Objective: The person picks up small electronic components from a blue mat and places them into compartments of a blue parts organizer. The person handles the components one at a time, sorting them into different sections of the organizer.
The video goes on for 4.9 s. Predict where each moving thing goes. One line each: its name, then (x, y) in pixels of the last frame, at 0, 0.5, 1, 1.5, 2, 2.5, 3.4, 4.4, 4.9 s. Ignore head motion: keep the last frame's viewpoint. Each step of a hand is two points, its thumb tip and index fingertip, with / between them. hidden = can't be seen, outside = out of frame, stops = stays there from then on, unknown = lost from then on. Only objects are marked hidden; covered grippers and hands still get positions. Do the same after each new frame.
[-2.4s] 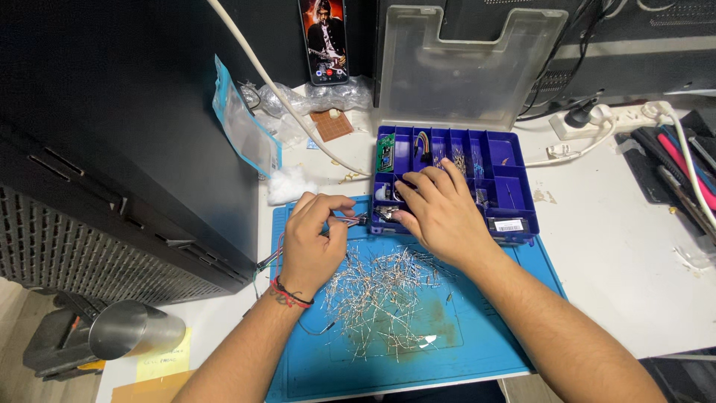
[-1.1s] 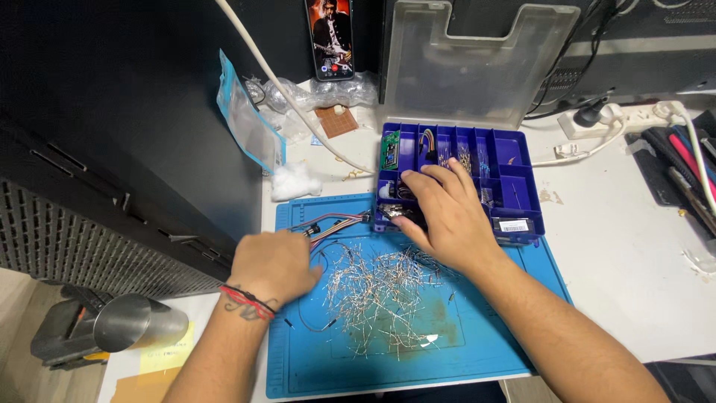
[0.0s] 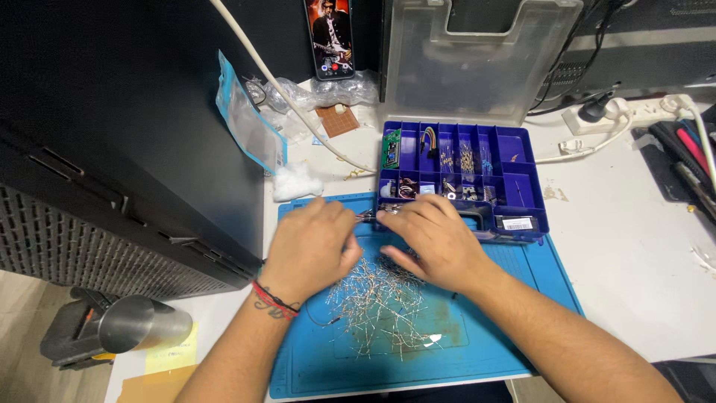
dark jumper wire: (367, 221) (383, 223) (420, 208) (431, 231) (427, 223) (362, 231) (411, 237) (400, 243) (406, 259)
left hand: (350, 234)/(348, 230) (356, 231)/(349, 227) (353, 245)/(354, 231) (401, 260)/(404, 262) (388, 267)/(398, 262) (336, 197)/(340, 178) (401, 262)/(417, 258) (393, 249)/(407, 251) (400, 259)/(415, 258)
right hand: (385, 245)/(380, 216) (429, 225)/(406, 229) (501, 191)/(493, 185) (470, 213)/(465, 204) (454, 180)/(455, 180) (378, 275)/(387, 279) (417, 215)/(415, 216) (402, 240)/(397, 239) (405, 261)/(411, 257)

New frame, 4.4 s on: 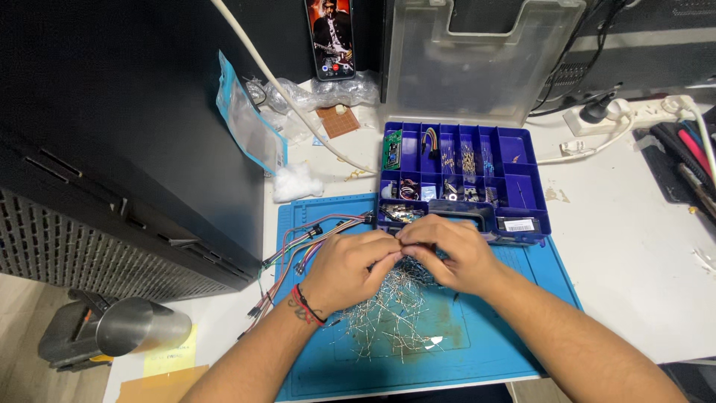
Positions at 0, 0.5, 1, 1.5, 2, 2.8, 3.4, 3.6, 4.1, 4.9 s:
dark jumper wire: (401, 245) (407, 262) (410, 261) (405, 256) (405, 249) (405, 242) (399, 234) (397, 231) (396, 230) (399, 235)
left hand: (394, 252)/(408, 253) (401, 262)/(416, 261) (404, 263)/(412, 257) (402, 265)/(404, 249) (397, 258)/(398, 243) (393, 248)/(399, 239) (392, 246)/(392, 237) (395, 246)/(392, 231) (386, 237)/(381, 228) (387, 234)/(390, 228)
right hand: (403, 242)/(398, 242) (406, 263)/(412, 259) (406, 263)/(415, 258) (407, 252)/(408, 252) (409, 244)/(409, 245) (413, 238)/(421, 230) (405, 235)/(397, 227) (405, 233)/(396, 224) (407, 229)/(404, 227) (409, 236)/(403, 241)

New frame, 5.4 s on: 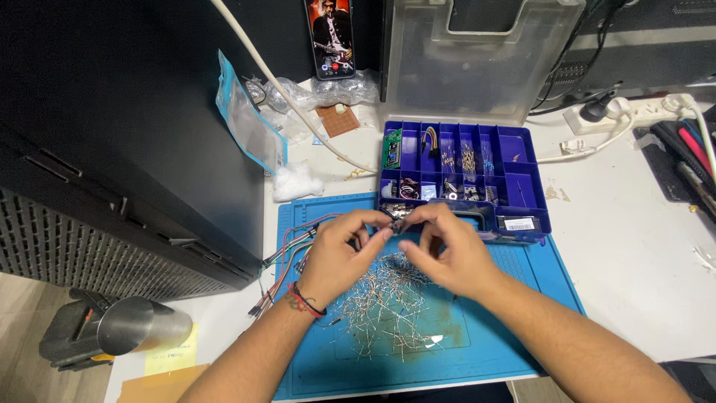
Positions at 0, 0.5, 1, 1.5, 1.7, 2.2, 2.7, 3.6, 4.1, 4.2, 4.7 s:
dark jumper wire: (397, 226) (411, 202) (409, 187) stops
black jumper wire: (303, 316) (303, 316) (303, 316) (303, 316) (303, 316) (296, 301) (342, 267) (456, 243) (414, 252) (404, 259) (385, 258)
left hand: (386, 233)/(390, 220) (381, 223)/(384, 212) (367, 218)/(372, 209) (326, 209)/(341, 210) (334, 232)/(334, 241) (332, 246)/(327, 244) (366, 243)/(360, 248) (438, 314)/(445, 311) (412, 297)/(422, 298) (397, 292)/(403, 293) (352, 212)/(370, 208)
right hand: (406, 245)/(413, 221) (422, 201)/(417, 194) (429, 195)/(415, 180) (405, 209)/(404, 188) (405, 211)/(403, 180) (394, 233)/(387, 209) (393, 236)/(389, 232) (462, 172)/(464, 174) (419, 219)/(412, 217) (406, 241)/(403, 235) (419, 287)/(427, 278)

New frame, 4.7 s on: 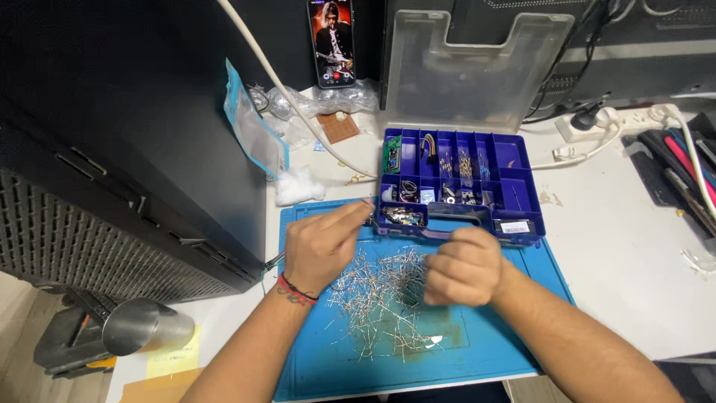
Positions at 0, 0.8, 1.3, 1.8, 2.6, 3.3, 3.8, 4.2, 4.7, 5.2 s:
black jumper wire: (397, 249) (406, 227) (413, 237) (409, 234) (408, 235) (405, 230) (400, 225) (399, 227) (403, 226) (397, 230)
left hand: (355, 214)/(373, 210) (389, 244)/(407, 232) (400, 245)/(405, 241) (400, 242)/(406, 238) (398, 241)/(402, 230) (393, 235)/(400, 230) (387, 230)/(395, 224) stops
right hand: (420, 287)/(428, 279) (396, 240)/(406, 235) (410, 232)/(410, 226) (405, 235)/(399, 231) (401, 239)/(408, 238) (410, 234)/(409, 220) (400, 253)/(400, 234) (404, 240)/(402, 229) (416, 228)/(411, 229) (404, 240)/(402, 234)

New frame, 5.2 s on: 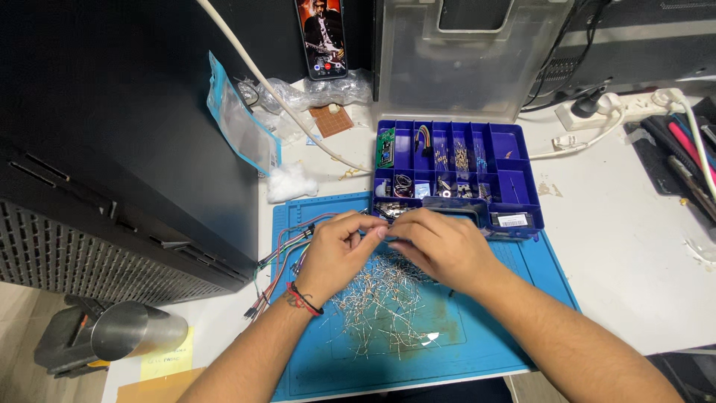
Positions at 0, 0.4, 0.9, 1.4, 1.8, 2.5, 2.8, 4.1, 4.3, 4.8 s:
black jumper wire: (388, 228) (407, 184) (399, 188) hidden hidden (404, 184) stops
left hand: (378, 230)/(383, 222) (369, 220)/(371, 208) (365, 219)/(368, 210) (362, 216)/(365, 212) (350, 209)/(357, 201) (347, 246)/(349, 250) (347, 252)/(345, 253) (346, 253)/(346, 258) (350, 255)/(346, 261) (352, 256)/(344, 259)
right hand: (397, 237)/(395, 232) (419, 187)/(418, 185) (408, 189)/(404, 190) (396, 212)/(397, 192) (396, 203)/(399, 191) (410, 206)/(416, 208) (414, 207)/(421, 214) stops

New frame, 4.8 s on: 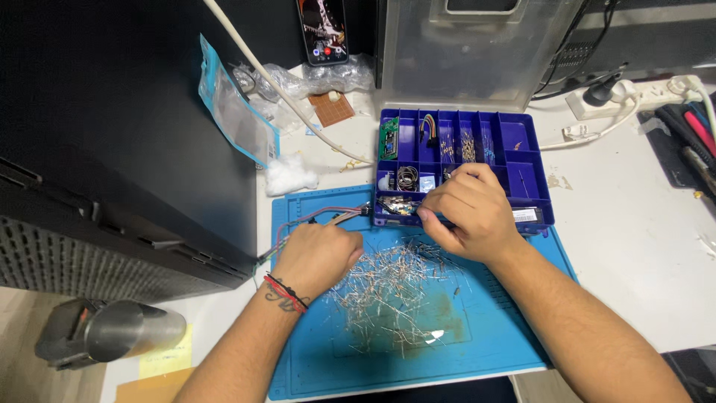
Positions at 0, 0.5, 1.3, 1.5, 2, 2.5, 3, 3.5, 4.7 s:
small resistor: hidden hidden hidden hidden (379, 226) (390, 230) (391, 226) (466, 153) hidden
left hand: (353, 251)/(345, 255) (357, 256)/(347, 262) (358, 249)/(354, 264) (353, 247)/(350, 248) (373, 238)/(367, 240) (386, 238)/(383, 227) (377, 230)/(386, 226) (379, 224)/(380, 210) (385, 245)/(387, 239)
right hand: (417, 206)/(426, 213) (415, 206)/(425, 215) (414, 207)/(423, 214) (415, 208)/(422, 213) (399, 232)/(394, 224) (394, 235)/(392, 232) (396, 229)/(396, 227) (468, 153)/(474, 155) (450, 166)/(477, 173)

